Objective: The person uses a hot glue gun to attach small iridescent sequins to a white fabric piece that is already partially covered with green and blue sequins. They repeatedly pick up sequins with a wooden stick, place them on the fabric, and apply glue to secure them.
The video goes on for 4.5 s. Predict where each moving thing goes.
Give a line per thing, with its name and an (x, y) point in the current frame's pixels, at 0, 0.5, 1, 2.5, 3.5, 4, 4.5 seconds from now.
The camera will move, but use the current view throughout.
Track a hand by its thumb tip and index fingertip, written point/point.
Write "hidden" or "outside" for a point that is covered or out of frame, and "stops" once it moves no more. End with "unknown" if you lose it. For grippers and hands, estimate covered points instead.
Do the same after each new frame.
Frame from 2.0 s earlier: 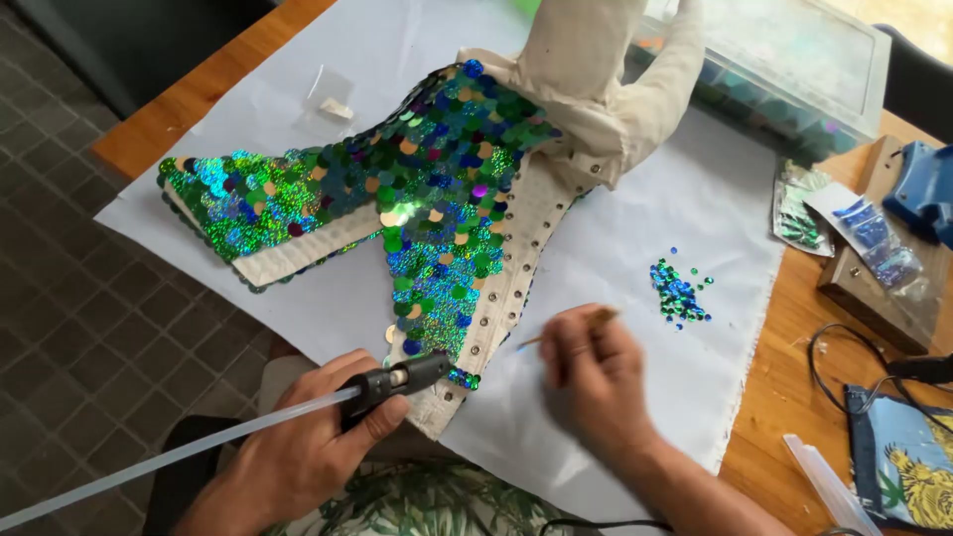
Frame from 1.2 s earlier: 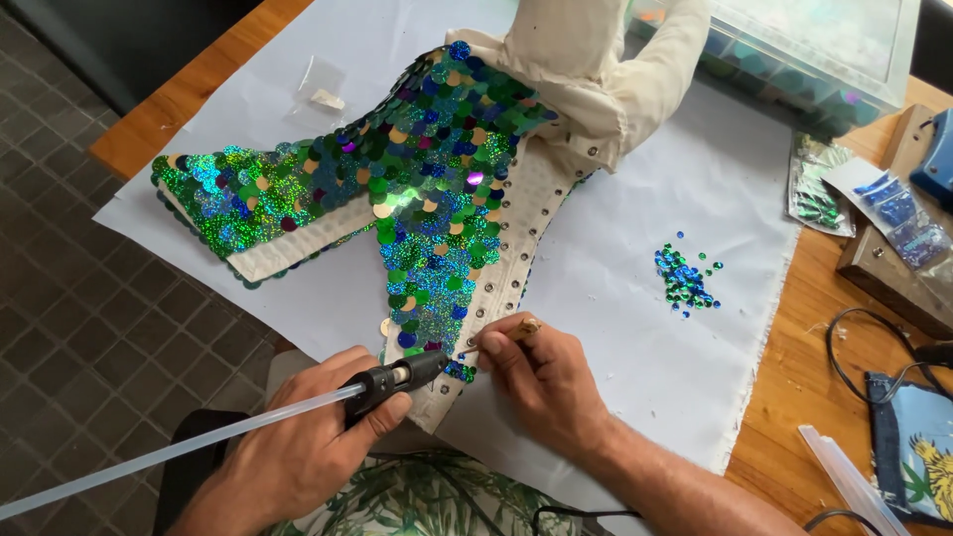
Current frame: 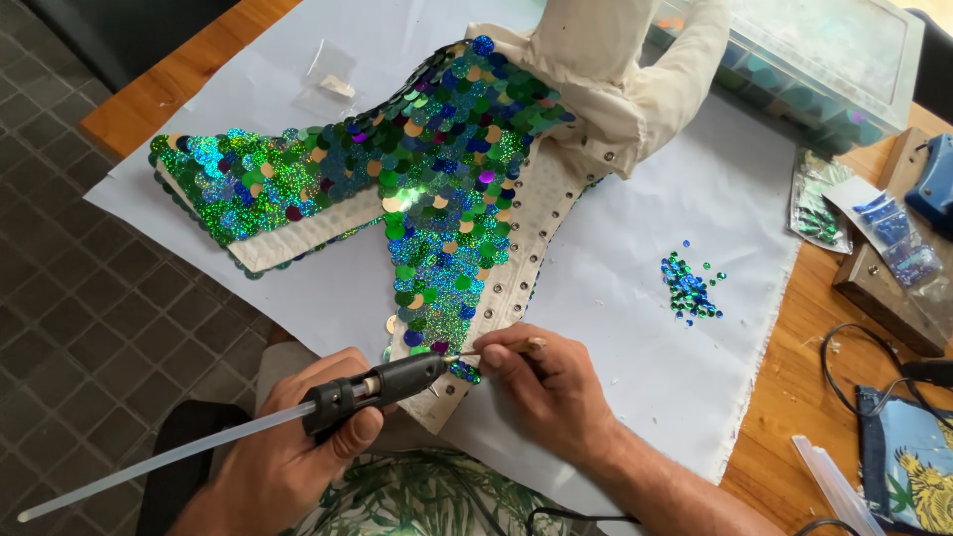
black hot glue gun: (372, 389) (374, 384) (371, 433) (367, 401) (383, 390) (403, 382) (401, 378)
wooden sequin picker stick: (520, 347) (536, 357) (847, 305) (776, 291) (769, 298) (576, 310) (560, 317)
left hand: (377, 400)/(365, 429) (376, 403)/(377, 421) (370, 444)/(389, 457) (367, 412)/(391, 416) (386, 398)/(366, 425) (411, 399)/(379, 413) (406, 401)/(379, 404)
right hand: (493, 350)/(476, 346) (509, 367)/(495, 377) (811, 276)/(775, 295) (755, 275)/(732, 290) (743, 278)/(720, 293) (546, 302)/(538, 343) (535, 314)/(533, 348)

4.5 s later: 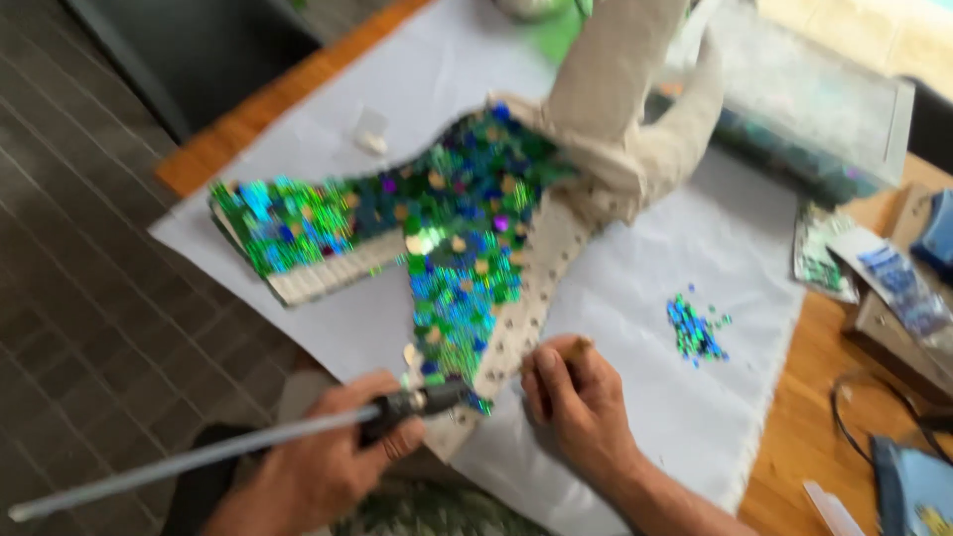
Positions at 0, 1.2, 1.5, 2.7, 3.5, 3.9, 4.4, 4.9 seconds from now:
black hot glue gun: (417, 404) (412, 402) (421, 408) (420, 416) (407, 411) (409, 412) (413, 410) (398, 415)
wooden sequin picker stick: (567, 351) (559, 356) (558, 357) (544, 366) (523, 382) (521, 382) (556, 369) (788, 354)
left hand: (421, 426)/(396, 429) (421, 417)/(385, 440) (429, 424)/(397, 442) (432, 432)/(392, 444) (416, 425)/(379, 448) (417, 425)/(383, 450) (414, 424)/(400, 438) (407, 431)/(398, 444)
right hand: (544, 347)/(542, 380) (540, 354)/(531, 377) (540, 354)/(530, 378) (519, 368)/(509, 382) (498, 382)/(487, 385) (497, 384)/(487, 385) (538, 364)/(525, 388) (758, 336)/(739, 350)

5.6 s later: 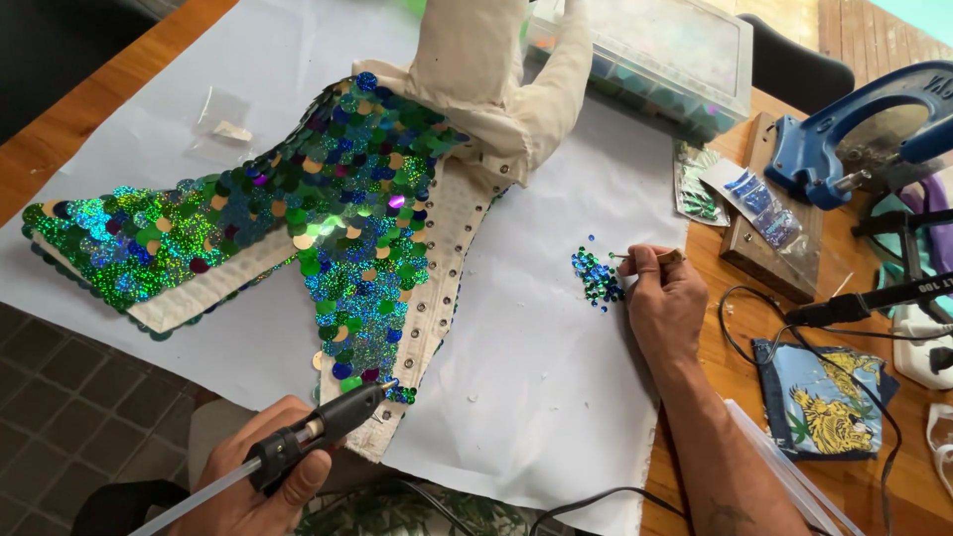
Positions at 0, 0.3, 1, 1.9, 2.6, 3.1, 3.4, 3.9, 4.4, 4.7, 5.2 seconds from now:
black hot glue gun: (316, 432) (318, 428) (344, 420) (341, 430) (329, 436) (320, 434) (316, 433) (324, 432) (338, 426) (351, 424) (356, 424)
wooden sequin picker stick: (661, 259) (673, 263) (480, 349) (460, 368) (481, 358) (669, 273) (670, 271) (691, 269) (554, 299) (504, 326) (492, 336)
left hand: (323, 450)/(345, 436) (326, 447)/(341, 444) (360, 432)/(340, 455) (354, 445)/(330, 469) (337, 449)/(321, 475) (329, 452)/(339, 457) (328, 453)/(338, 453) (333, 445)/(324, 465) (351, 437)/(332, 467) (367, 435)/(330, 460) (373, 435)/(342, 461)
right hand: (640, 247)/(628, 255) (654, 248)/(640, 254) (458, 350)/(447, 377) (438, 374)/(424, 376) (456, 365)/(438, 372) (653, 261)/(638, 270) (651, 260)/(638, 270) (670, 255)/(654, 267) (535, 293)/(522, 313) (479, 327)/(468, 346) (470, 339)/(460, 365)

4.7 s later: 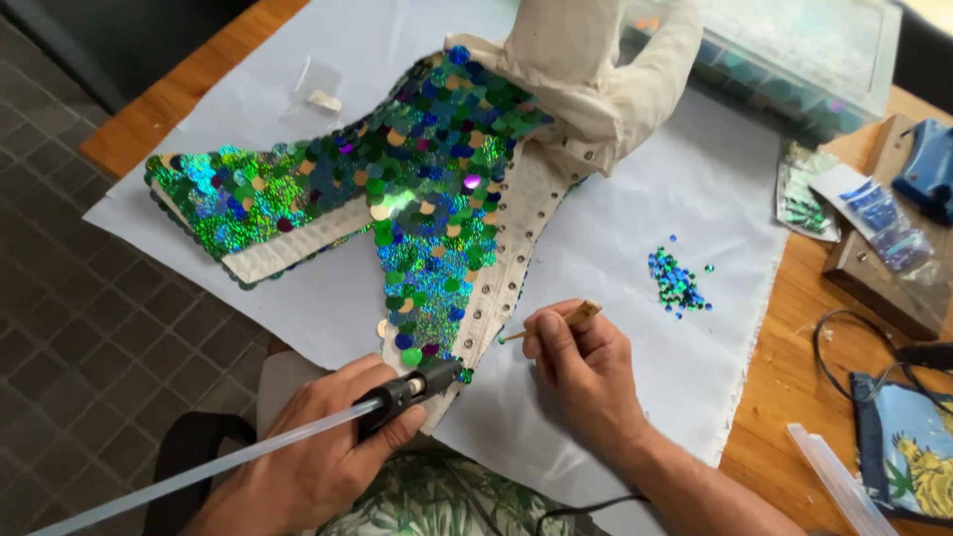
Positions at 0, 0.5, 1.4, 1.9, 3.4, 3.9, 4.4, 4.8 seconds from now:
black hot glue gun: (408, 392) (412, 392) (384, 396) (383, 399) (378, 398) (386, 408) (351, 416) (342, 404)
wooden sequin picker stick: (570, 317) (557, 326) (522, 353) (728, 282) (767, 286) (752, 290) (733, 291) (736, 284)
left hand: (422, 405)/(385, 423) (428, 406)/(395, 426) (393, 410)/(365, 435) (397, 411)/(390, 429) (383, 410)/(369, 435) (391, 428)/(402, 436) (356, 434)/(368, 438) (342, 422)/(368, 406)
right hand: (544, 314)/(529, 333) (534, 325)/(520, 350) (500, 354)/(484, 357) (701, 267)/(690, 276) (743, 264)/(721, 279) (732, 270)/(710, 284) (712, 272)/(690, 287) (718, 264)/(696, 281)

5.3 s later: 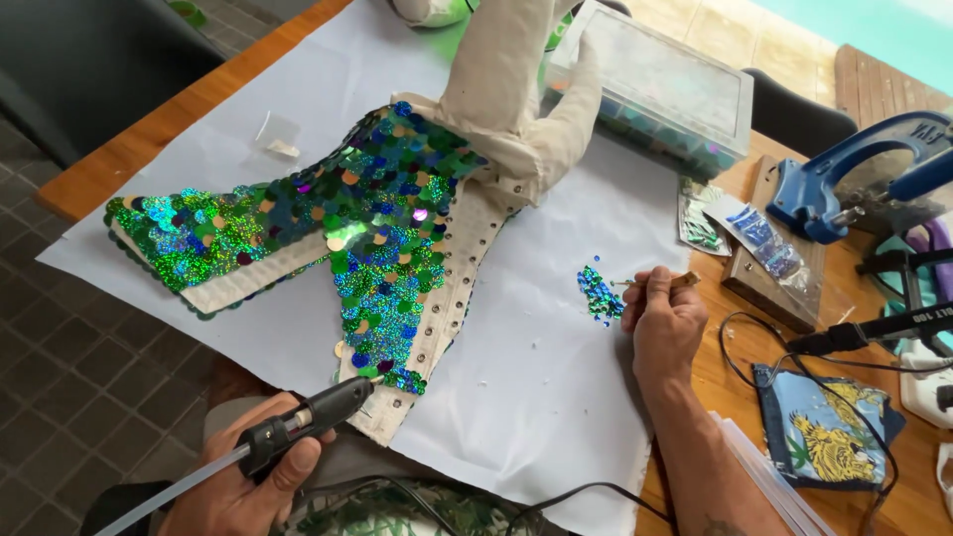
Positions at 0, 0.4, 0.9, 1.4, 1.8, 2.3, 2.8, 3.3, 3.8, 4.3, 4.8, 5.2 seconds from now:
black hot glue gun: (305, 421) (345, 407) (379, 405) (383, 409) (380, 411) (364, 413) (360, 411) (358, 414) (353, 416) stops
wooden sequin picker stick: (672, 283) (555, 323) (483, 348) (483, 349) (479, 351) (470, 358) (464, 360) (466, 359) (527, 333) (674, 296) stops
left hand: (307, 442)/(333, 425) (354, 418)/(328, 448) (393, 419)/(373, 430) (398, 420)/(372, 443) (396, 423)/(370, 442) (372, 425)/(351, 452) (369, 420)/(350, 448) (368, 421)/(351, 452) (362, 423)/(344, 455) (358, 430)/(352, 445) (359, 421)/(344, 452) (354, 421)/(340, 448)
right hand: (661, 267)/(637, 282) (537, 316)/(520, 338) (464, 348)/(454, 372) (464, 349)/(456, 377) (459, 351)/(452, 375) (451, 360)/(443, 381) (446, 363)/(441, 375) (447, 363)/(440, 375) (507, 329)/(496, 355) (655, 284)/(642, 298) stops

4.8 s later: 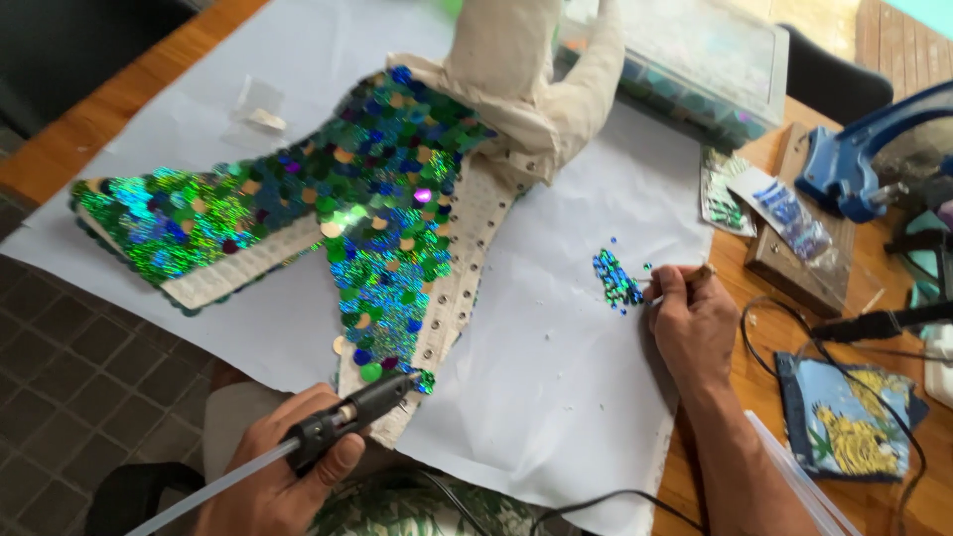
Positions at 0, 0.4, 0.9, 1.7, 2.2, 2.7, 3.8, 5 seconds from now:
black hot glue gun: (350, 415) (346, 414) (357, 410) (356, 412) (360, 414) (360, 414) (353, 415) (380, 405)
wooden sequin picker stick: (688, 275) (691, 278) (693, 279) (514, 318) (516, 319) (515, 320) (511, 319) (491, 339)
left hand: (358, 421)/(343, 451) (353, 422)/(339, 447) (360, 417)/(346, 439) (361, 426)/(345, 446) (367, 427)/(349, 455) (364, 428)/(352, 455) (359, 425)/(349, 448) (391, 417)/(376, 436)
right hand: (668, 268)/(654, 286) (672, 266)/(657, 278) (676, 264)/(654, 279) (496, 315)/(484, 339) (495, 316)/(486, 338) (493, 319)/(483, 339) (489, 315)/(482, 350) (467, 341)/(458, 368)

